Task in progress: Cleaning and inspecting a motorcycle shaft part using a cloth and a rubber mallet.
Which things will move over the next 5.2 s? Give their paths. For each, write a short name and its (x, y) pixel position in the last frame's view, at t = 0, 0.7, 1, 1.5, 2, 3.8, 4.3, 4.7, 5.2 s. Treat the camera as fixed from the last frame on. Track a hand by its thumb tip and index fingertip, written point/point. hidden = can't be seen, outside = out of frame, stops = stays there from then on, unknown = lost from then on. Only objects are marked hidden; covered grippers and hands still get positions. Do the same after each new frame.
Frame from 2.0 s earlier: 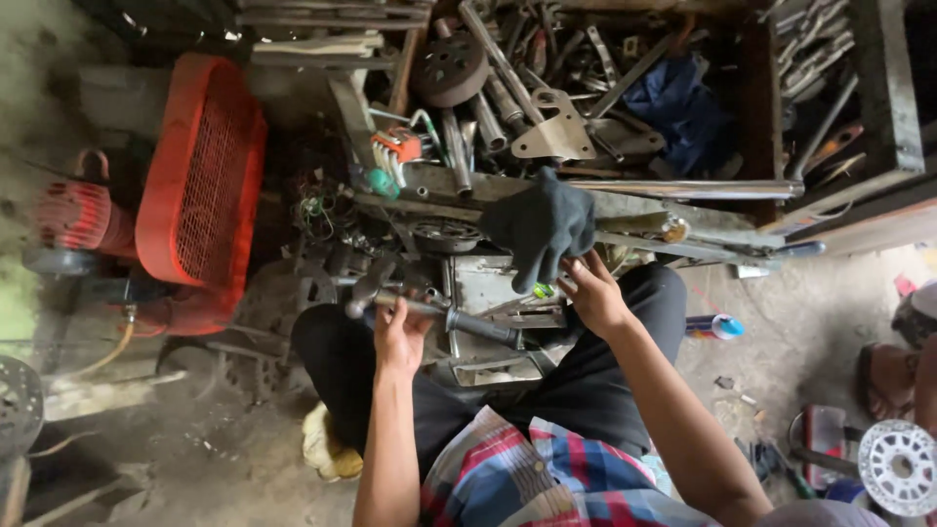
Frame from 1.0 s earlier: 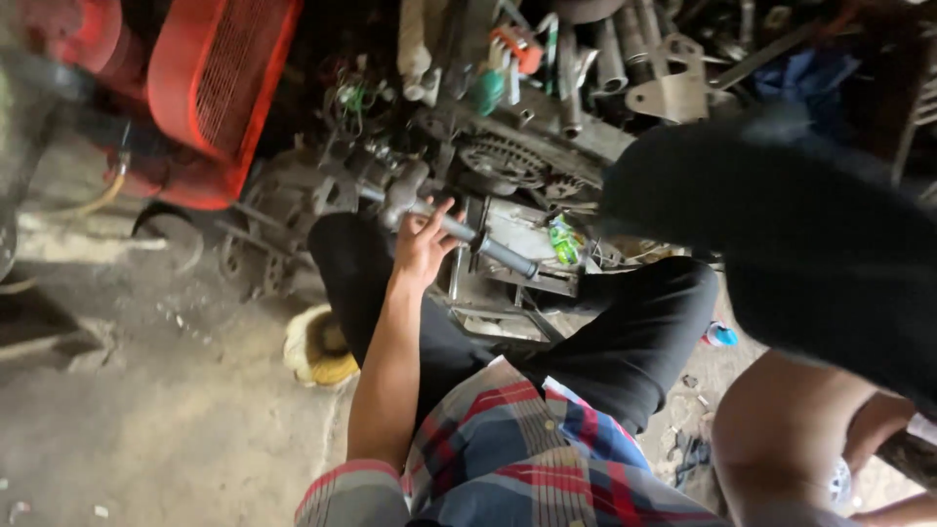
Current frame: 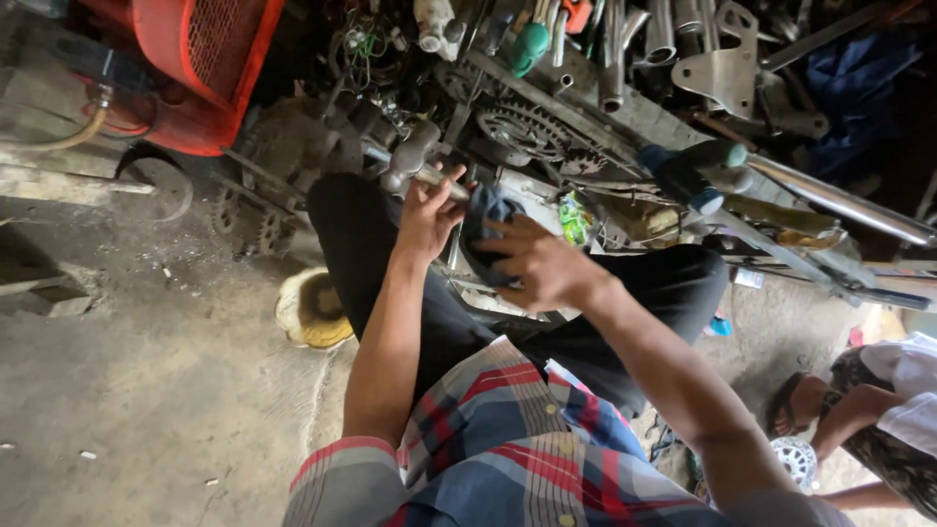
dark grey cloth: (490, 234) (512, 225) (513, 223) (513, 229) (506, 227) (506, 223) (508, 234) stops
right hand: (504, 295)/(501, 278) (584, 393)/(573, 376) (608, 348)/(601, 345) (513, 353)/(523, 356) (630, 337)/(634, 330) unknown

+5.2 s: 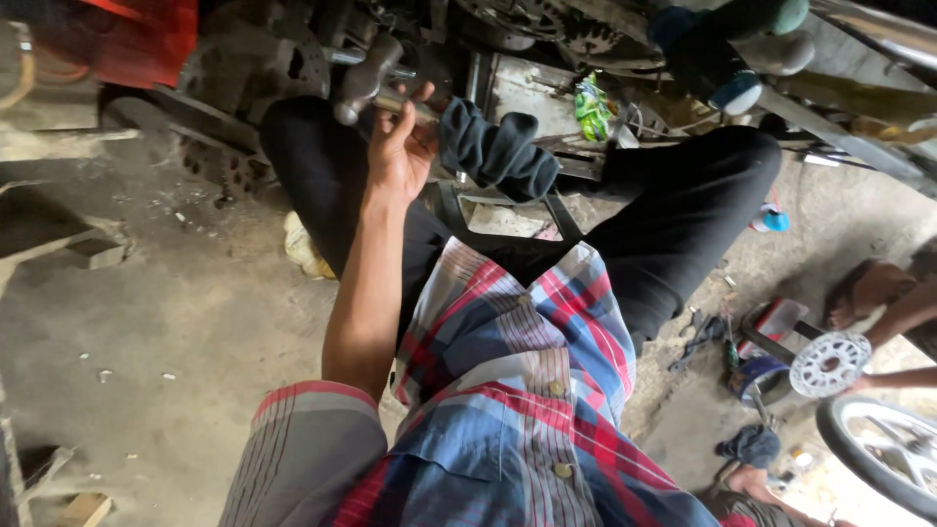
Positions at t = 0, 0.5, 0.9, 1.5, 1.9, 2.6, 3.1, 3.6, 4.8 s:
ball-peen hammer with dark grip: (433, 117) (437, 119) (427, 126) (455, 130) (474, 150) (475, 144) (504, 155) (526, 150) (485, 141)
dark grey cloth: (495, 149) (498, 151) (493, 156) (501, 169) (504, 202) (506, 167) (542, 217) (569, 176) (563, 186)
left hand: (405, 104)/(403, 84) (406, 107)/(401, 89) (400, 109)/(392, 88) (439, 118)/(436, 96) (456, 131)/(456, 109) (472, 131)/(461, 116) (469, 114)/(481, 120) (493, 89)/(505, 124) (405, 81)/(425, 119)
right hand: (626, 405)/(632, 399) (598, 309)/(625, 298) (646, 290)/(642, 291) (514, 198)/(539, 147) (502, 208)/(515, 174) (499, 205)/(516, 181) (547, 215)/(537, 201) (550, 203)/(575, 172) (603, 132)/(558, 140)

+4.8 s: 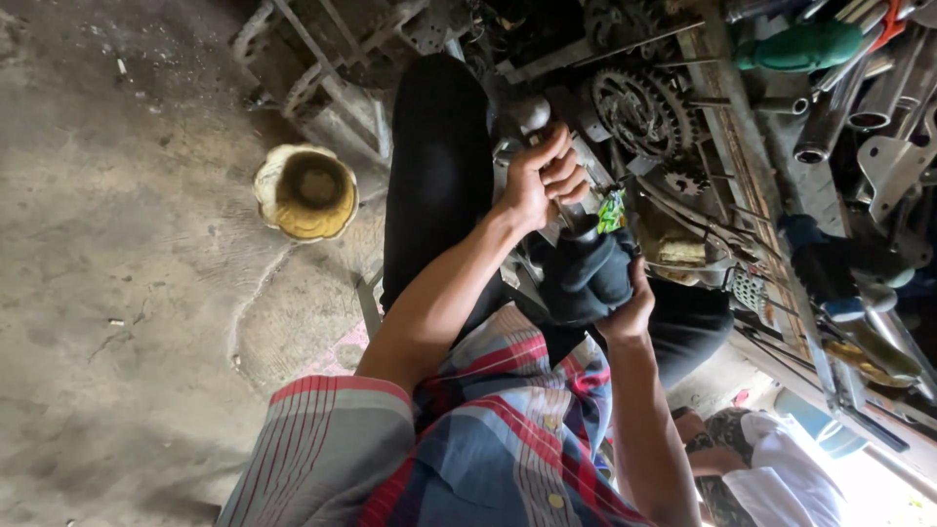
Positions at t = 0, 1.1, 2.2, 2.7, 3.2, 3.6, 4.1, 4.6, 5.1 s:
ball-peen hammer with dark grip: (565, 208) (555, 230) (552, 227) (551, 232) (523, 199) stops
dark grey cloth: (586, 275) (588, 239) (526, 266) (571, 207) (567, 217) (589, 239) (595, 248) (546, 223) (530, 230)
left hand: (560, 129)/(548, 165) (586, 180)/(566, 199) (553, 188)/(581, 183) (564, 205)/(571, 204) (538, 156)/(536, 170) (530, 145)/(530, 160) (527, 148)/(528, 157) (532, 152)/(528, 169) (522, 141)/(520, 153)
right hand: (642, 257)/(603, 239) (566, 257)/(578, 259) (591, 243)/(554, 235) (562, 222)/(551, 218) (538, 241)/(549, 230) (597, 267)/(606, 256) (609, 272)/(607, 275) (552, 254)/(544, 260) (521, 298)/(520, 245)

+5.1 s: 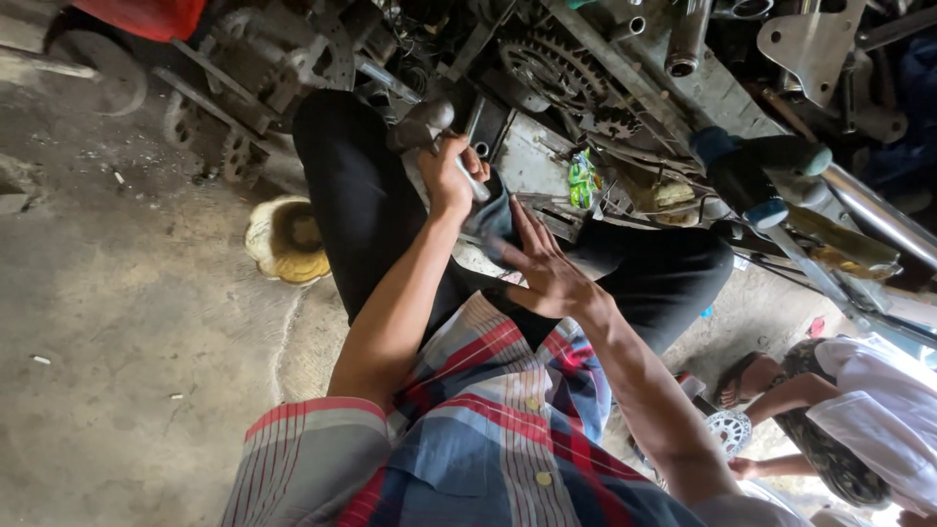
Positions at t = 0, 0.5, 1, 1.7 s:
dark grey cloth: (495, 220) (502, 238) (506, 225) (534, 247)
left hand: (463, 139)/(465, 150) (475, 144)/(471, 151) (471, 131)/(470, 154) (465, 123)/(461, 120)
right hand: (506, 287)/(490, 237) (490, 250)/(495, 222) (496, 246)/(513, 217) (571, 218)/(529, 215)

